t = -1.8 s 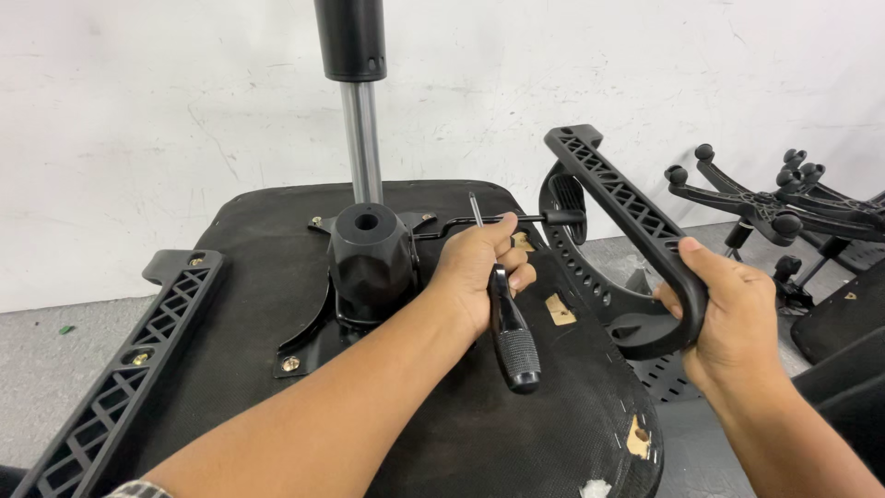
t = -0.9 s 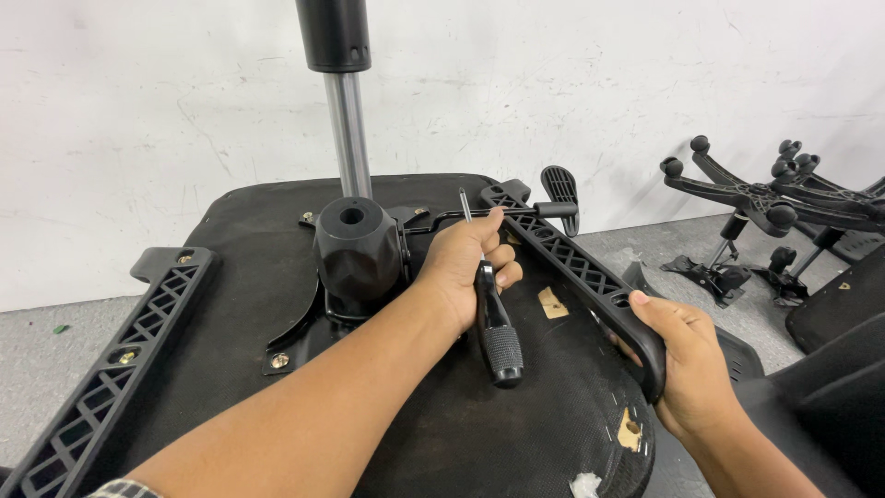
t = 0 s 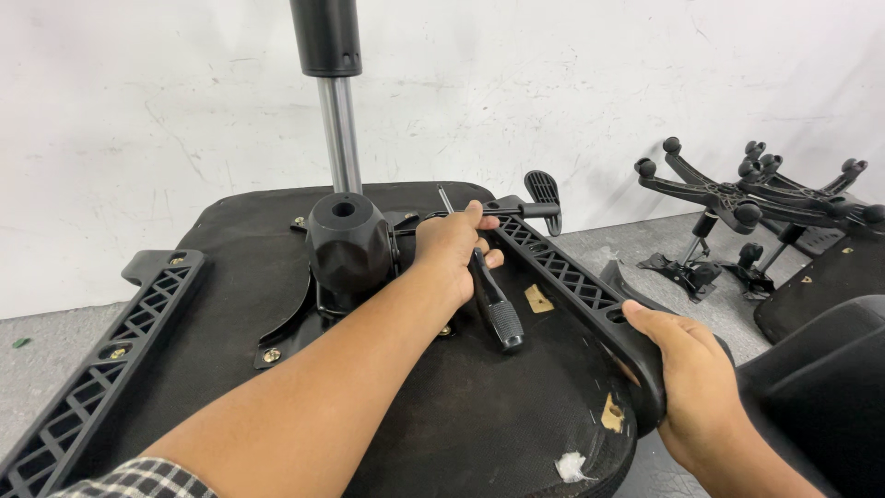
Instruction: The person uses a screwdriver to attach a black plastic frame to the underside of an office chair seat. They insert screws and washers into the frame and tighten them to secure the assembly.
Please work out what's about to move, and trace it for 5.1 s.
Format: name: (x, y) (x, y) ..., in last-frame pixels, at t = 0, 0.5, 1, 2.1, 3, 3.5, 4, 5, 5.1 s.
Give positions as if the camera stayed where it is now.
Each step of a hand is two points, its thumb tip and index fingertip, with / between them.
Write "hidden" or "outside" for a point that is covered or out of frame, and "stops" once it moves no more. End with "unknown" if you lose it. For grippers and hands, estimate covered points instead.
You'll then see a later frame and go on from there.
black plastic lattice armrest frame: (564, 279) (575, 291) (569, 303) (563, 301) (566, 307) (572, 314) (582, 322) (586, 320) (593, 333)
black-handled screwdriver: (483, 277) (484, 276) (482, 273) (463, 271) (468, 285) (498, 303) (497, 299) (510, 297) (508, 294)
left hand: (475, 202)/(485, 218) (475, 204)/(483, 218) (470, 204)/(475, 215) (445, 193)/(466, 208) (466, 211)/(486, 229) (497, 215)/(520, 243) (492, 210)/(514, 240) (500, 194)/(510, 235) (500, 201)/(515, 226)
right hand: (641, 313)/(618, 336) (647, 333)/(618, 346) (644, 362)/(623, 362) (617, 344)/(588, 320) (591, 334)/(575, 319) (646, 326)/(592, 326) (648, 313)/(594, 315) (587, 282)/(559, 268) (564, 268)/(543, 262)

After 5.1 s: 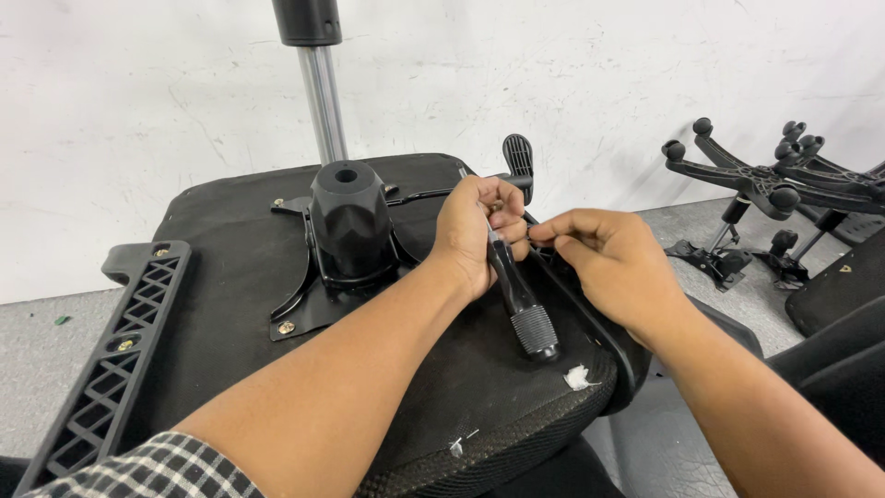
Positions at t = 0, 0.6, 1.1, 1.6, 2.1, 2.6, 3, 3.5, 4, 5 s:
black plastic lattice armrest frame: (566, 285) (566, 285) (566, 285) (566, 285) (566, 285) (566, 285) (566, 285) (583, 278) stops
black-handled screwdriver: (505, 270) (520, 272) (521, 272) (488, 223) (504, 233) (528, 213) (556, 223) (541, 224) (551, 245) (560, 262)
small metal screw: hidden (513, 216) (560, 232) (609, 248) (602, 251) (599, 251) (599, 253) (613, 263) (609, 270) (622, 296)
left hand: (496, 178)/(511, 201) (509, 195)/(548, 171) (515, 192)/(551, 164) (457, 128)/(478, 142) (483, 144)/(412, 64) (567, 215)/(482, 131) (560, 253)/(558, 201) (571, 270)/(545, 214) (575, 293)/(562, 239) (582, 301)/(578, 262)
right hand: (559, 242)/(539, 238) (551, 219)/(552, 209) (551, 223)/(546, 190) (617, 233)/(611, 222) (608, 237)/(604, 227) (604, 239)/(600, 227) (601, 237)/(598, 227) (632, 254)/(625, 245) (632, 266)/(620, 262) (641, 285)/(635, 278)

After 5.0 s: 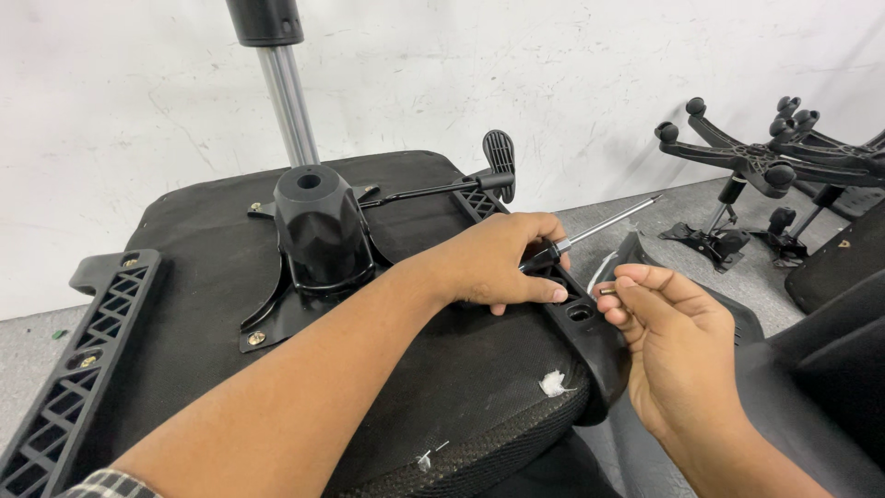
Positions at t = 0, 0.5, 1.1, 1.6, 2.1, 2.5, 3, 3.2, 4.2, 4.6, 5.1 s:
black plastic lattice armrest frame: (549, 278) (550, 276) (553, 278) (552, 285) (557, 285) (554, 282) (549, 285) (552, 287) (550, 280) (546, 280) (531, 283)
black-handled screwdriver: (541, 259) (552, 261) (550, 261) (553, 272) (553, 271) (553, 266) (556, 272) (550, 264) (540, 259) (473, 189) (302, 120)
small metal screw: (607, 292) (652, 305) hidden hidden hidden hidden hidden hidden hidden hidden hidden
left hand: (564, 299)/(561, 258) (570, 301)/(566, 267) (565, 303)/(565, 277) (570, 313)/(570, 292) (574, 307)/(567, 287) (570, 301)/(567, 282) (587, 317)/(567, 293) (587, 338)/(581, 284) (572, 321)/(553, 285) (512, 232)/(483, 226) (360, 124)/(349, 147)
right hand: (626, 280)/(620, 273) (657, 283)/(639, 271) (636, 341)/(608, 343) (621, 343)/(613, 375) (639, 333)/(625, 377) (638, 330)/(623, 370) (635, 329)/(625, 370) (638, 332)/(619, 363) (553, 257)/(548, 257) (522, 261)/(548, 264) (507, 271)/(533, 268)

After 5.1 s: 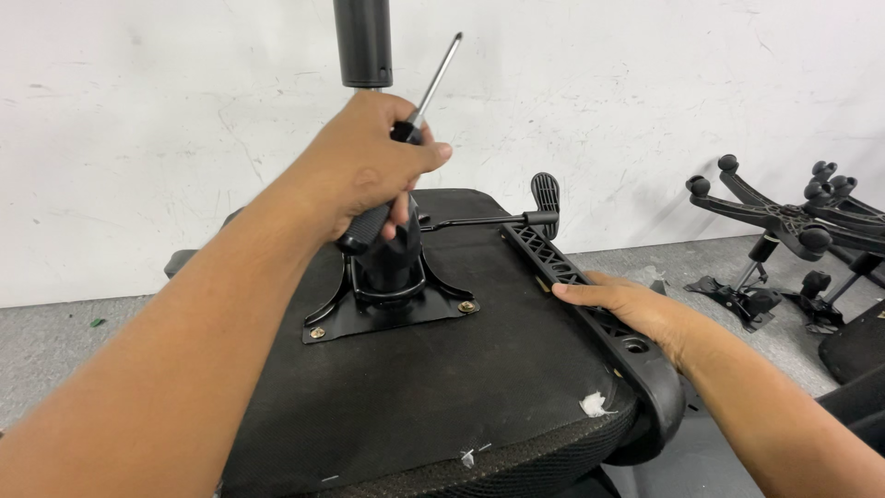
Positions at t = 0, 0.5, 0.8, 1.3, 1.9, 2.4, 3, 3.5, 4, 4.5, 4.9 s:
black plastic lattice armrest frame: (579, 299) (574, 292) (571, 290) (544, 288) (539, 289) (524, 282) (304, 274) stops
black-handled screwdriver: (402, 138) (340, 203) (347, 216) (356, 213) (354, 216) (356, 217) (359, 215) (312, 210) (270, 216) (277, 214) (278, 216)
small metal screw: hidden hidden hidden hidden hidden hidden (601, 269) (498, 226) (439, 213) (373, 199) (321, 187)
black office chair seat with gas lift: (394, 322) (394, 322) (398, 321) (407, 326) (412, 325) (422, 326) stops
left hand: (451, 145)/(436, 163) (397, 246)/(383, 224) (404, 262)/(395, 230) (414, 265)/(401, 226) (394, 214)/(399, 237) (396, 214)/(387, 208) (402, 214)/(391, 210) (349, 165)/(342, 220) (273, 142)/(274, 190) (267, 143)/(292, 179) (261, 152)/(315, 180)
right hand: (554, 287)/(573, 289) (557, 280)/(566, 307) (573, 280)/(575, 305) (586, 293)/(585, 317) (569, 277)/(595, 297) (577, 274)/(584, 282) (574, 270)/(582, 272) (507, 226)/(486, 231) (342, 137)/(324, 129) (300, 160)/(297, 151) (316, 169)/(312, 166)

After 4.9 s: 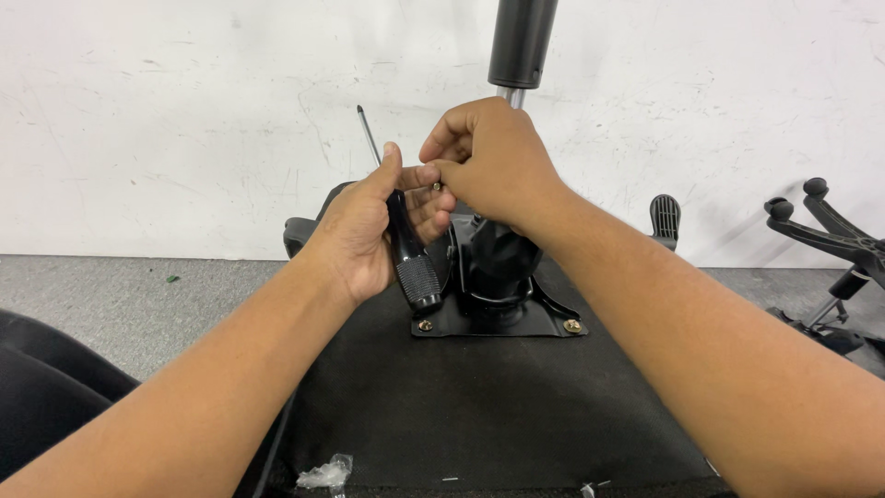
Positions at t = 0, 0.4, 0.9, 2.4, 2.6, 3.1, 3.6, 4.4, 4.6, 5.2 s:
black-handled screwdriver: (396, 212) (380, 209) (362, 220) (108, 392) (101, 432) (127, 468) (131, 457) (118, 446) (118, 421) (129, 363)
small metal screw: (437, 185) (408, 181) hidden hidden hidden hidden hidden hidden hidden hidden
left hand: (388, 146)/(436, 179) (368, 142)/(421, 169) (329, 194)/(380, 179) (444, 293)/(434, 279) (455, 292)/(445, 275) (460, 293)/(450, 271) (460, 291)/(449, 268) (463, 289)/(453, 270) (475, 286)/(459, 271) (464, 285)/(457, 281)
right hand: (435, 167)/(431, 163) (426, 147)/(440, 142) (391, 275)/(380, 237) (134, 370)/(96, 358) (137, 402)/(101, 398) (147, 443)/(98, 450) (151, 423)/(106, 430) (145, 402)/(111, 398) (134, 366)/(111, 360) (172, 279)/(161, 274)

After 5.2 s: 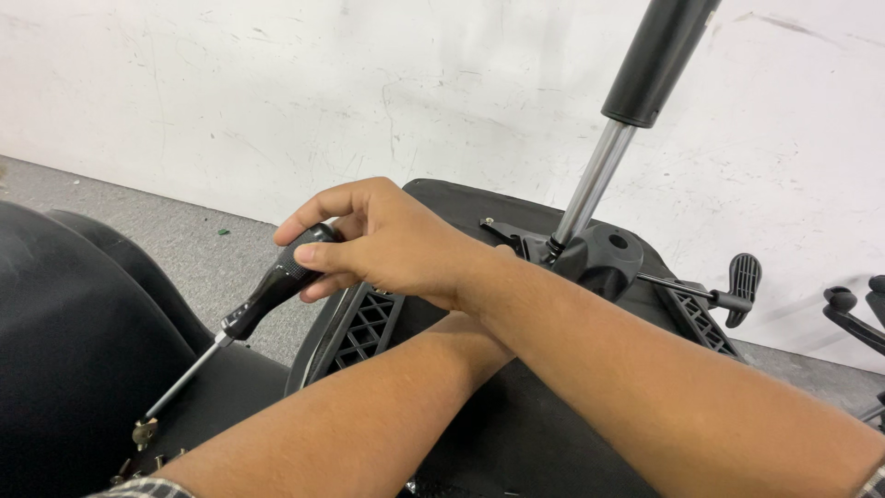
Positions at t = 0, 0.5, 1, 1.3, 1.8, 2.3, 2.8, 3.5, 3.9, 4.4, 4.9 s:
black-handled screwdriver: (243, 320) (304, 281) (351, 240) (448, 217) (594, 232) (620, 228) (630, 225) (678, 314) (705, 320) (689, 329) (666, 333)
small metal screw: hidden hidden hidden hidden hidden (506, 228) (513, 226) hidden hidden hidden (562, 333)
brass washer: (144, 432) (187, 390) (218, 335) (328, 288) (477, 273) (657, 391) (657, 391) (657, 391) (657, 391) (648, 379) (639, 368)
left hand: (534, 310)/(524, 304) (511, 306)/(511, 304) (505, 293)/(510, 287) (489, 289)/(502, 289) (482, 222)/(512, 251) (505, 232)/(500, 261) (502, 245)/(500, 235) (575, 345)/(587, 367) (613, 389)/(614, 382) (627, 384)/(615, 386) (598, 364)/(594, 369)
right hand: (298, 249)/(282, 241) (372, 220)/(355, 208) (433, 183)/(410, 172) (538, 172)/(509, 162) (691, 212)/(658, 211) (718, 228)/(685, 223) (727, 227)/(692, 222) (773, 266)/(733, 262) (802, 277)/(759, 273) (774, 286)/(731, 284) (724, 293)/(701, 280)

